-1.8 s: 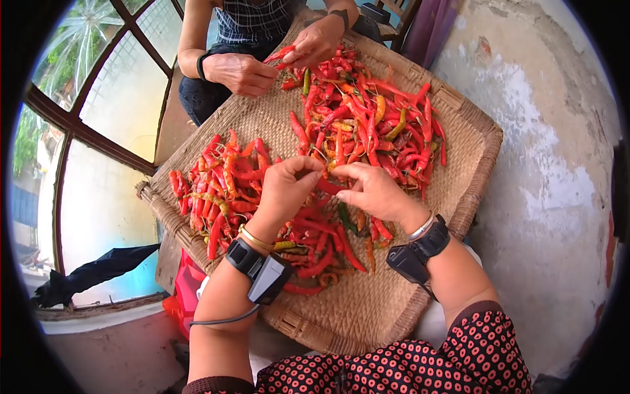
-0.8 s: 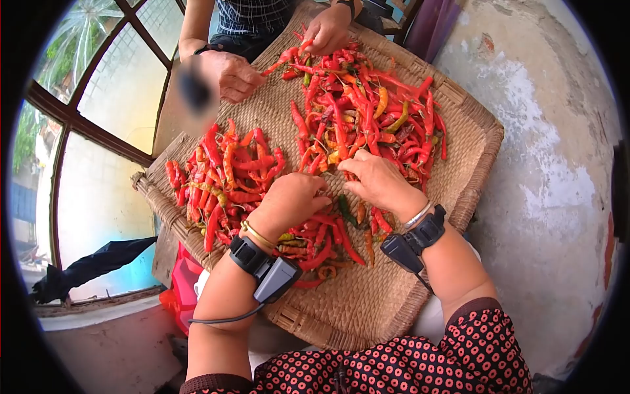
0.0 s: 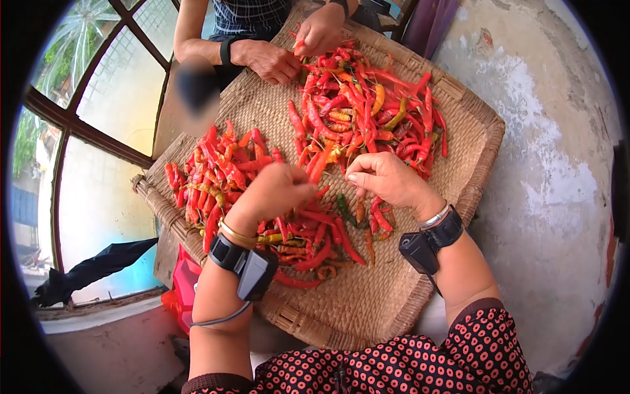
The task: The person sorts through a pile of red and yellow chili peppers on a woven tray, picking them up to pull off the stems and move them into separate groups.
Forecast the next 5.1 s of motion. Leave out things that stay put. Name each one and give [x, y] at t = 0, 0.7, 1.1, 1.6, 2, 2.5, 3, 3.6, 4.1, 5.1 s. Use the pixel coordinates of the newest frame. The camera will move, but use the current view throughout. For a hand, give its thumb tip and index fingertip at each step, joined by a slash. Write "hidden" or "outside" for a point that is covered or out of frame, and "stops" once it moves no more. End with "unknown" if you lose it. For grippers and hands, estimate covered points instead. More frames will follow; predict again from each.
small olive chili: hidden [337, 186] [355, 185] hidden hidden hidden hidden hidden hidden hidden
left hand: [312, 181]/[307, 187] [317, 165]/[322, 151] [323, 190]/[324, 183] [324, 194]/[322, 180] [328, 205]/[326, 193] [348, 201]/[344, 192] [327, 174]/[326, 166] [342, 201]/[343, 187] [348, 204]/[348, 189] [326, 184]/[322, 173]
right hand: [349, 178]/[348, 184] [339, 196]/[337, 177] [351, 197]/[354, 190] [385, 199]/[388, 191] [382, 188]/[383, 189] [344, 186]/[346, 187] [374, 208]/[379, 201] [375, 208]/[381, 201] [353, 180]/[360, 188] [373, 232]/[375, 224]

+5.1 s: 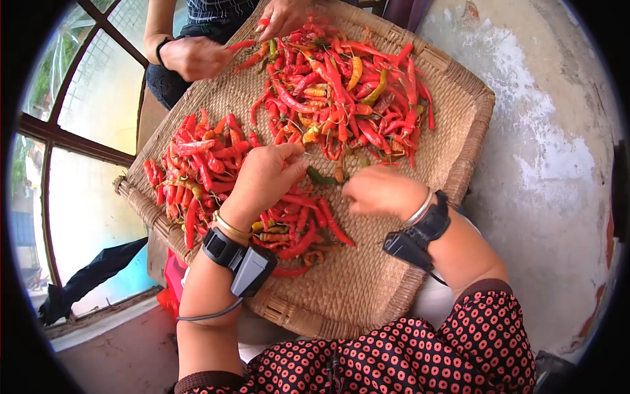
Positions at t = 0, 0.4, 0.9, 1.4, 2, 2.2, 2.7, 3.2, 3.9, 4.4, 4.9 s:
dark green chili: [320, 177] [325, 179] [326, 172] [279, 6] [279, 6] [279, 6] [279, 6] [279, 6] hidden hidden hidden
small yellowish chili: hidden hidden hidden hidden hidden hidden hidden [308, 162] [346, 122] hidden hidden
left hand: [303, 165]/[298, 154] [312, 181]/[312, 171] [291, 164]/[288, 153] [292, 178]/[288, 168] [291, 189]/[289, 178] [292, 189]/[294, 183] [311, 168]/[312, 168] [293, 146]/[300, 152] [303, 188]/[293, 181] [288, 194]/[284, 184] [302, 170]/[302, 163]
right hand: [359, 212]/[361, 204] [344, 182]/[350, 172] [349, 180]/[350, 174] [341, 130]/[339, 102] [353, 146]/[363, 144] [350, 148]/[353, 145] [358, 122]/[349, 111] [315, 174]/[308, 161] [349, 126]/[340, 116] [332, 142]/[325, 135] [313, 189]/[304, 176]

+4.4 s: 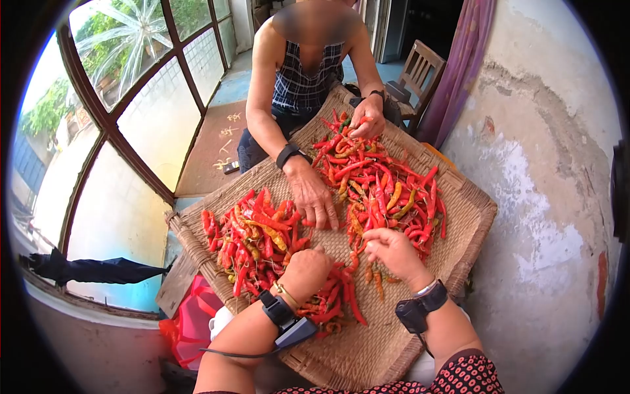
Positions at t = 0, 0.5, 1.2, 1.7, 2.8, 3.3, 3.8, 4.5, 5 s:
pointed red chili: hidden [353, 264] [347, 240] hidden hidden hidden hidden hidden hidden
left hand: [327, 274]/[326, 266] [348, 259]/[348, 254] [331, 230]/[333, 230] [324, 272]/[320, 263] [333, 276]/[333, 259] [332, 281]/[332, 273] [355, 270]/[351, 248] [325, 270]/[332, 262] [319, 273]/[324, 270]
right hand: [370, 242]/[365, 236] [351, 273]/[345, 263] [363, 256]/[351, 244] [402, 215]/[407, 199] [390, 223]/[390, 206] [353, 275]/[350, 261] [355, 262]/[351, 242] [372, 238]/[368, 226] [348, 292]/[347, 278]

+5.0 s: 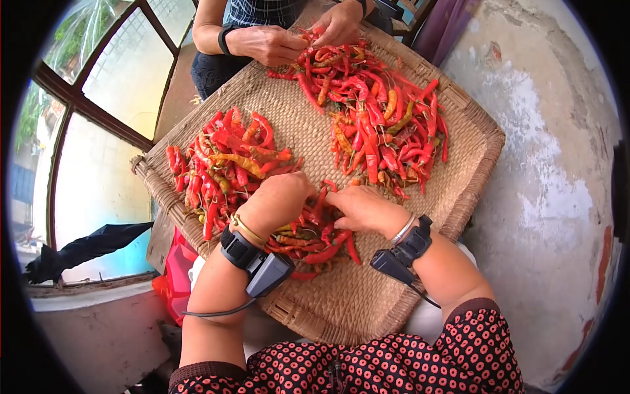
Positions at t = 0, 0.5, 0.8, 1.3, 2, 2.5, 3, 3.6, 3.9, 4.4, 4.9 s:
small orange-red chili: hidden hidden hidden [336, 186] [353, 186] hidden hidden hidden hidden hidden hidden
left hand: [300, 202]/[307, 197] [308, 182]/[310, 179] [300, 130]/[301, 118] [334, 202]/[328, 204] [332, 210]/[318, 201] [322, 212]/[314, 206] [338, 191]/[337, 183] [330, 222]/[336, 209] [326, 225]/[332, 216] [329, 158]/[330, 153] [336, 227]/[343, 214]
right hand: [337, 223]/[334, 207] [344, 209]/[343, 204] [343, 202]/[342, 197] [344, 175]/[347, 180] [363, 191]/[365, 189] [361, 149]/[355, 138] [344, 180]/[342, 175] [361, 191]/[359, 183] [358, 207]/[366, 200] [363, 202]/[369, 200] [361, 210]/[362, 201]

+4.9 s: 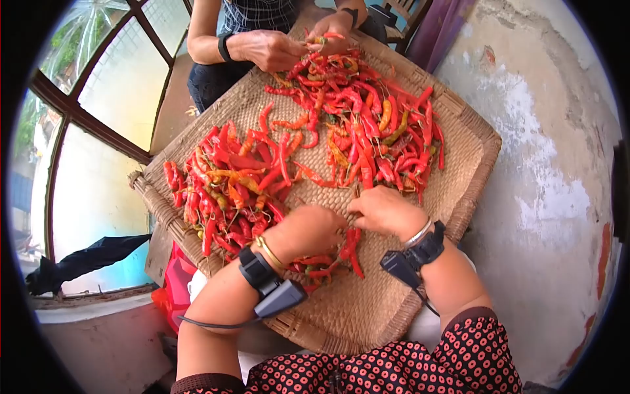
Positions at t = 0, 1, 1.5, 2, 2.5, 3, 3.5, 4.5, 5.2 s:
long tapered red chili: [353, 256] [353, 256] [353, 256] [353, 256] [353, 256] [353, 256] [353, 256] [363, 256] [372, 182]
thin yellow-orange chili: hidden hidden hidden hidden [352, 203] [373, 136] [364, 142] stops
left hand: [334, 239]/[341, 226] [345, 257]/[348, 244] [332, 209]/[338, 191] [334, 236]/[331, 226] [348, 216]/[342, 215] [332, 171]/[330, 162] [329, 240]/[319, 239] [310, 211]/[317, 202] [311, 209]/[311, 200]
right hand: [358, 222]/[359, 213] [355, 214]/[360, 205] [356, 205]/[354, 205] [354, 213]/[361, 206] [347, 198]/[343, 194] [393, 138]/[390, 128] [371, 232]/[376, 226] [351, 251]/[348, 242] [375, 165]/[376, 159]

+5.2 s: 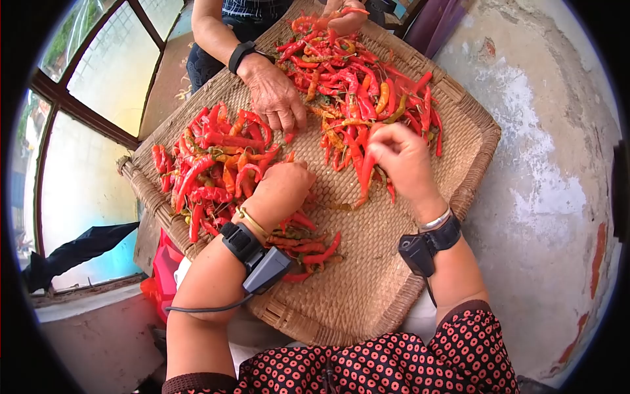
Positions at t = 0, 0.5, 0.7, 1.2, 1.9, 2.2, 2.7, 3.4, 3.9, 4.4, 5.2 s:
long tapered red chili: [368, 165] [364, 103] stops
curved red chili: hidden hidden hidden hidden hidden [328, 165] [342, 169] hidden hidden hidden hidden
green-orange chili: hidden hidden hidden hidden hidden hidden hidden hidden [352, 153] [368, 98] hidden
left hand: [303, 193]/[303, 184] [325, 174]/[324, 169] [325, 177]/[326, 171] [244, 167]/[233, 141] [301, 195]/[302, 182] [313, 169]/[307, 166] [337, 189]/[333, 184] [291, 171]/[290, 152] [290, 176]/[289, 160] [288, 195]/[291, 183] [311, 168]/[300, 170]
right hand: [373, 148]/[374, 141] [335, 186]/[332, 166] [339, 182]/[333, 166] [328, 259]/[314, 246] [318, 237]/[312, 233] [343, 184]/[335, 173] [361, 149]/[354, 141] [329, 187]/[325, 173] [347, 169]/[348, 167] [395, 112]/[387, 100] [369, 153]/[367, 151]

